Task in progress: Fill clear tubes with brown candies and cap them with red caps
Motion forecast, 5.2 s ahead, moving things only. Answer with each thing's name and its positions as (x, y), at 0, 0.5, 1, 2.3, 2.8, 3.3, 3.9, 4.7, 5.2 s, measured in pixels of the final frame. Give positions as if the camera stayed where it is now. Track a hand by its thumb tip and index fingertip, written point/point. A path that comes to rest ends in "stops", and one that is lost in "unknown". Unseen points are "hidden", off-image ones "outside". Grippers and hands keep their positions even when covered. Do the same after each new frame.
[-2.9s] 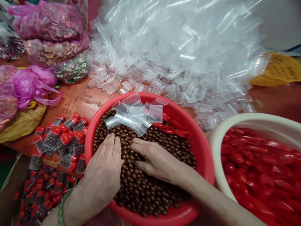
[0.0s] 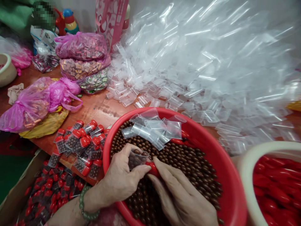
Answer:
clear plastic tube: (138, 159) (143, 169) (140, 164) (141, 163) (147, 169) (145, 170) (142, 168) (138, 165) (145, 201)
red cap: (151, 168) (151, 162) (168, 160) (164, 148) (153, 162) (158, 163) (147, 159) (144, 160) (146, 187)
left hand: (151, 168)/(145, 160) (157, 179)/(158, 175) (154, 174)/(152, 166) (148, 167)/(154, 166) (156, 178)/(154, 178) (156, 180)/(156, 178) (161, 179)/(158, 175) (150, 171)/(150, 175) unknown
right hand: (156, 177)/(150, 160) (158, 167)/(147, 157) (169, 169)/(163, 157) (164, 152)/(166, 144) (159, 166)/(153, 162) (163, 165)/(159, 161) (150, 163)/(149, 162) (135, 171)/(139, 154) (142, 196)/(142, 180)

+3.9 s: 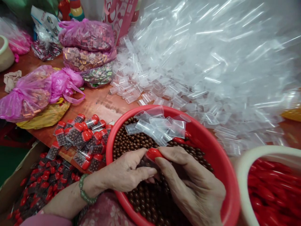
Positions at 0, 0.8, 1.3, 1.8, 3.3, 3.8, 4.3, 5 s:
clear plastic tube: (147, 163) (145, 161) (152, 195) (77, 156) hidden hidden hidden hidden
red cap: (154, 154) (151, 155) (152, 182) (82, 151) hidden hidden hidden hidden
left hand: (169, 175)/(163, 171) (160, 167)/(155, 171) unknown
right hand: (156, 159)/(156, 157) (139, 166)/(147, 149) (148, 190)/(149, 175) (154, 136)/(151, 129) unknown

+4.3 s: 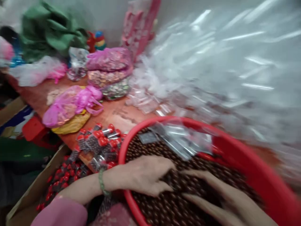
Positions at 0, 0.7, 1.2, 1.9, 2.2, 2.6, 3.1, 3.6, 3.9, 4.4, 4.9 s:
clear plastic tube: (167, 178) (171, 174) (176, 179) (165, 174) (162, 167) (156, 164) (147, 154) (147, 153) (148, 153) stops
clear plastic tube: hidden (198, 187) (195, 187) (191, 179) (188, 174) (189, 180) stops
left hand: (177, 191)/(176, 183) (183, 192)/(186, 175) (187, 195)/(194, 178) (180, 184)/(189, 181) (178, 178)/(177, 173) (172, 172)/(168, 173) (160, 156)/(159, 156) (158, 154)/(156, 152) (161, 155)/(157, 152) (163, 155)/(160, 153) (163, 156)/(160, 155)

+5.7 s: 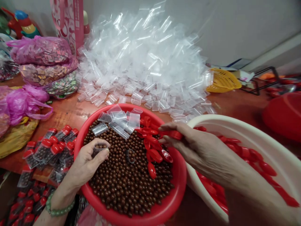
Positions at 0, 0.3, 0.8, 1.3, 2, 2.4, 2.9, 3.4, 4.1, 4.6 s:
clear plastic tube: (100, 151) (116, 167) (111, 164) (107, 166) (113, 183) (112, 177) (114, 171) (109, 178) (115, 179) (106, 182)
red cap: (171, 134) (165, 144) (137, 156) (130, 173) (133, 180) (131, 180) (127, 175) (115, 172) (116, 173) (112, 173)
left hand: (109, 150)/(110, 149) (131, 170)/(129, 166) (126, 167)/(121, 164) (128, 172)/(122, 163) (126, 183)/(132, 176) (128, 181)/(128, 175) (125, 176)/(127, 163) (132, 191)/(133, 187) (128, 192)/(124, 191) (122, 194)/(120, 192)
right hand: (165, 136)/(158, 132) (152, 146)/(147, 144) (133, 157)/(128, 149) (127, 172)/(130, 165) (127, 181)/(127, 178) (119, 182)/(127, 183) (126, 179)/(117, 168) (116, 177)/(109, 175) (121, 178)/(117, 181) (107, 204)/(109, 165)

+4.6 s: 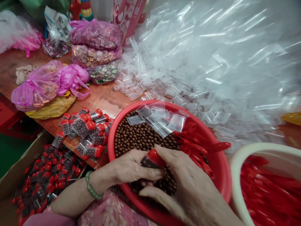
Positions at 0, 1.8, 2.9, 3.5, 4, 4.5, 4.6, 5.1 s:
clear plastic tube: hidden (166, 154) (155, 158) (154, 157) (154, 152) (151, 151) (154, 156) (157, 162)
red cap: hidden hidden hidden hidden hidden (188, 172) (186, 169) (176, 170)
left hand: (180, 176)/(158, 178) (64, 170)/(64, 160) (158, 169)/(166, 145) (156, 165)/(169, 145) (155, 159)/(162, 138) (163, 161)/(163, 156) (167, 165)/(167, 162) (172, 162)/(176, 162)
right hand: (143, 182)/(152, 149) (163, 158)/(162, 148) (161, 162)/(159, 152) (160, 164)/(162, 158) (164, 163)/(170, 167) (183, 175)/(187, 176) (181, 171)/(182, 173) (182, 181)/(176, 176)

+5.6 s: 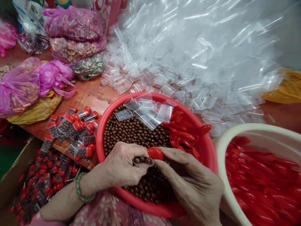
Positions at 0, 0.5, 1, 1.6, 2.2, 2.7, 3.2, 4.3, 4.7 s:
clear plastic tube: (143, 162) (142, 159) (141, 160) (136, 156) (144, 179) hidden hidden hidden hidden
red cap: (155, 154) (155, 155) (148, 156) (141, 150) (148, 169) (115, 201) hidden hidden hidden
clear plastic tube: hidden hidden hidden hidden hidden hidden hidden (137, 156) (133, 150)
clear plastic tube: hidden hidden hidden hidden hidden hidden hidden (149, 158) (162, 157)
left hand: (147, 163)/(154, 170) (157, 171)/(154, 170) (155, 175)/(152, 173) (165, 168)/(148, 172) unknown
right hand: (153, 159)/(155, 154) (153, 160)/(158, 154) (151, 163)/(147, 158) (130, 165)/(140, 140) (144, 176)/(149, 154) (139, 171)/(132, 149) (139, 126)/(146, 125) (139, 161)/(135, 155) (159, 157)/(157, 154)

